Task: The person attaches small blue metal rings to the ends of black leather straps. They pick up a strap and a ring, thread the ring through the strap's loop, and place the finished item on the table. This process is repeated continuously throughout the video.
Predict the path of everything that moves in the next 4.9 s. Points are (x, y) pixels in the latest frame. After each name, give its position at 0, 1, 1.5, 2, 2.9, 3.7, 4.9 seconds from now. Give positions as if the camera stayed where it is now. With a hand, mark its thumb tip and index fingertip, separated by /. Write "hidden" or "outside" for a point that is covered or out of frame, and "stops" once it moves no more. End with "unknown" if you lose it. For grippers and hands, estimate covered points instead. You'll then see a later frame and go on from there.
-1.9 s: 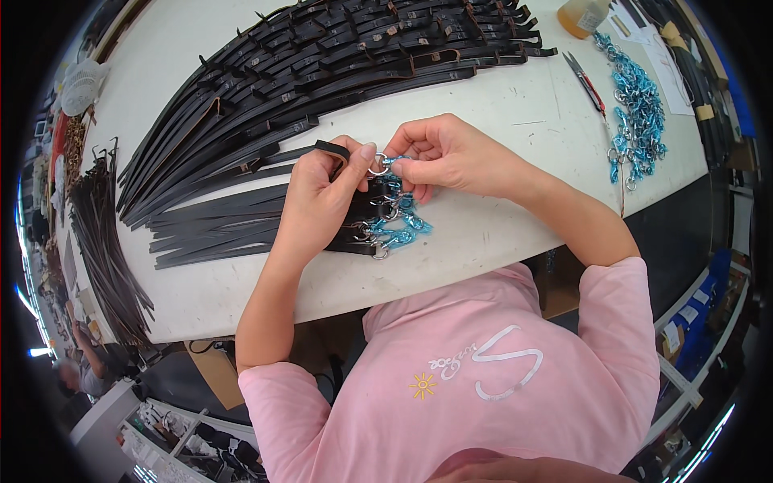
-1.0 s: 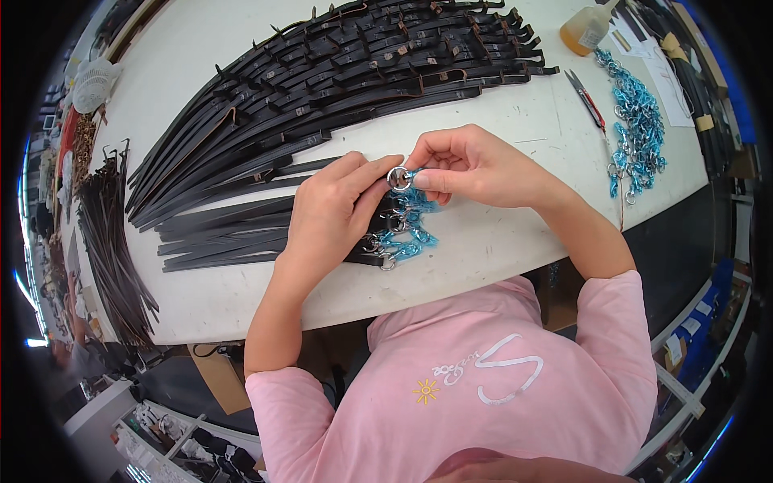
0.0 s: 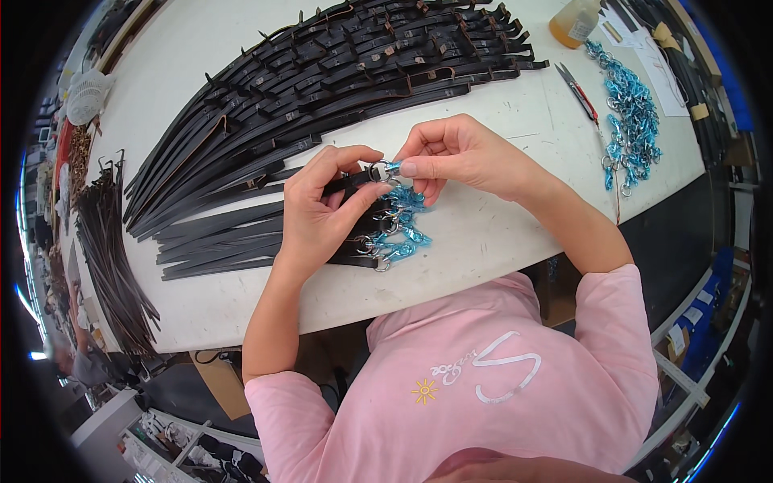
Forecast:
black leather strap: (350, 182) (367, 197) (368, 185) (375, 181) (374, 186) stops
blue metal clasp with ring: (390, 169) (397, 174) (400, 177) (418, 166) (420, 168) hidden (428, 168)
left hand: (378, 189)/(373, 161) (409, 206)/(401, 170) (384, 192)/(380, 172) (385, 190)/(381, 171) (384, 194)/(382, 176) (385, 186)/(382, 170) (389, 192)/(389, 171)
right hand: (403, 167)/(400, 173) (395, 192)/(388, 197) (402, 181)/(401, 185) (403, 181)/(405, 186) (401, 185)/(409, 189) (405, 172)/(399, 180) (403, 184)/(404, 185)

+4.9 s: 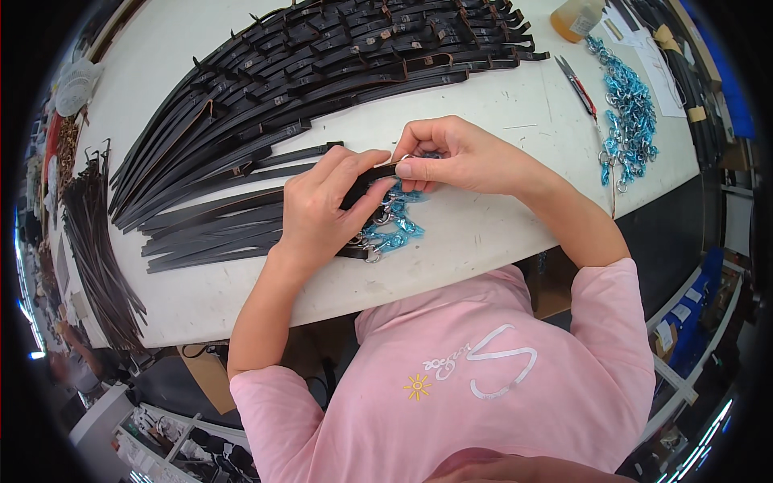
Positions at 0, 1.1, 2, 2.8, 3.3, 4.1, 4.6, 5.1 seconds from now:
black leather strap: (368, 176) (367, 171) (369, 169) (367, 169) (367, 169) (382, 166) (355, 171) (354, 170)
left hand: (381, 180)/(382, 158) (381, 178)/(377, 160) (380, 175)/(377, 159) (383, 176)/(377, 158) (379, 176)/(376, 158) (374, 161)/(378, 172) (385, 168)/(377, 172) (379, 169)/(377, 174)

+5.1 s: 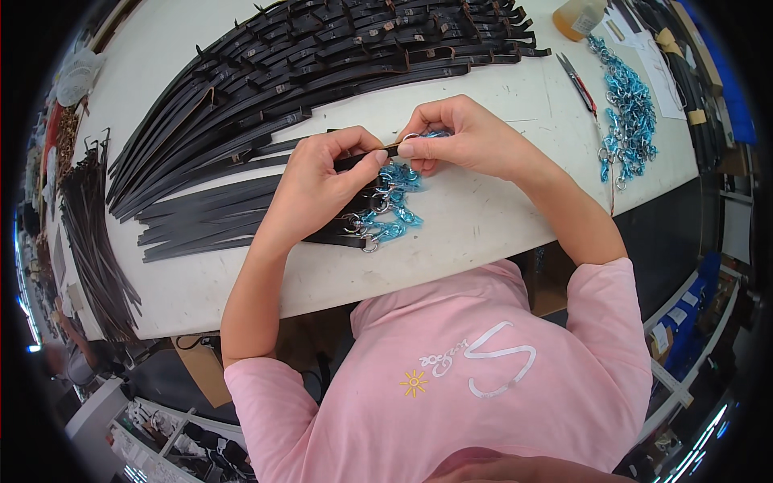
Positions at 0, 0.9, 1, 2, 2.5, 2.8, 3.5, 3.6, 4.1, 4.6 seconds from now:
black leather strap: (354, 159) (349, 161) (352, 159) (358, 156) (358, 156) (359, 154) (367, 146) (369, 146) (358, 157) (356, 151)
blue metal clasp with ring: (425, 134) (424, 137) (424, 138) (424, 137) (425, 137) (426, 137) (414, 128) (413, 129) (412, 144) hidden
left hand: (379, 158)/(376, 164) (384, 160)/(379, 161) (385, 159)/(379, 160) (377, 157)/(375, 154) (374, 160)/(376, 155) (379, 155)/(373, 157) (370, 156)/(366, 140) (372, 158)/(369, 142) (371, 164)/(370, 149) (368, 157)/(367, 141)
right hand: (401, 152)/(402, 151) (398, 156)/(404, 153) (396, 156)/(403, 153) (401, 153)/(406, 151) (400, 152)/(404, 150) (400, 152)/(407, 151) (399, 136)/(403, 143) (399, 140)/(402, 148) (393, 155)/(401, 160) (393, 141)/(392, 149)

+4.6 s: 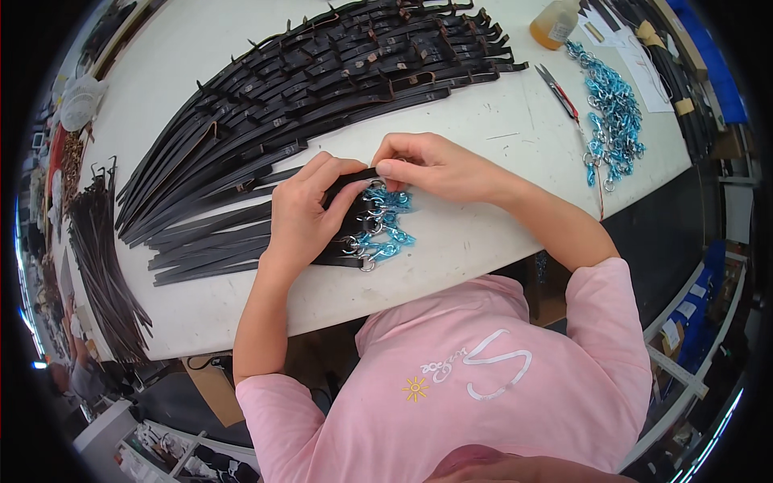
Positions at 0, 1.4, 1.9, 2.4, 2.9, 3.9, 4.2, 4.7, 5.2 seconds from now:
black leather strap: (351, 178) (362, 176) (363, 178) (359, 186) (315, 188) (303, 195) (303, 195) (303, 195) hidden
blue metal clasp with ring: hidden (399, 159) (412, 161) (404, 173) (405, 162) (378, 190) (378, 190) (378, 190) hidden
black leather strap: hidden hidden hidden hidden hidden hidden (325, 190) (232, 188) (356, 181)
blue metal clasp with ring: hidden hidden hidden hidden hidden hidden hidden (649, 65) (381, 175)
left hand: (360, 183)/(359, 169) (359, 188)/(358, 171) (362, 190)/(361, 173) (372, 194)/(370, 179) (278, 180)/(275, 191) (184, 202)/(181, 195) (319, 197)/(327, 176) (280, 179)/(266, 163) (371, 184)/(365, 191)
right hand: (382, 168)/(383, 174) (395, 173)/(386, 166) (399, 174)/(388, 168) (389, 186)/(394, 183) (379, 180)/(383, 185) (593, 102)/(586, 93) (600, 106)/(594, 98) (653, 60)/(642, 45) (394, 185)/(350, 156)

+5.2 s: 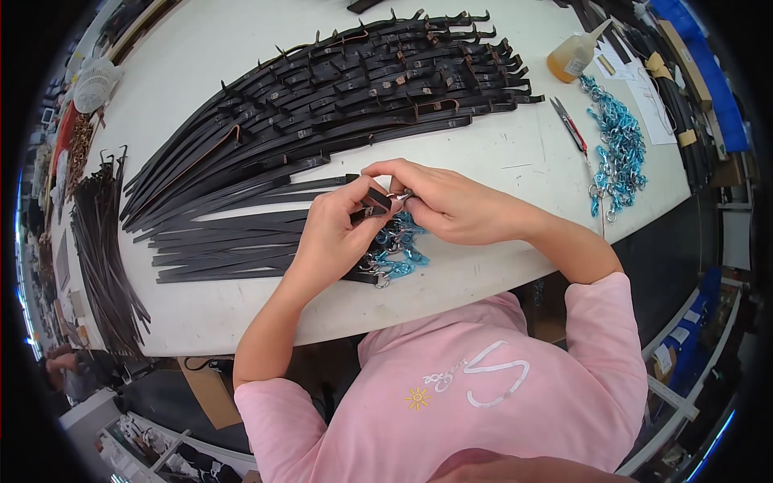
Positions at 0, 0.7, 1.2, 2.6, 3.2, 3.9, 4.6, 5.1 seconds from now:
black leather strap: (376, 199) (352, 177) (348, 175) (276, 217) (360, 211) (374, 216) (373, 208) (375, 199)
blue metal clasp with ring: (402, 196) (396, 197) (392, 190) (397, 199) (395, 204) (415, 199) (424, 191) hidden
left hand: (391, 204)/(384, 210) (380, 184)/(377, 202) (374, 184)/(372, 203) (371, 202)/(386, 182) (380, 216)/(386, 189) (392, 221)/(396, 199) (381, 215)/(382, 197) (378, 206)/(380, 191)
right hand: (413, 207)/(373, 175) (401, 187)/(392, 181) (400, 202)/(396, 183) (405, 202)/(404, 194) (399, 197)/(390, 205) (400, 213)/(387, 215) (402, 209)/(399, 208) (399, 198)/(400, 200)

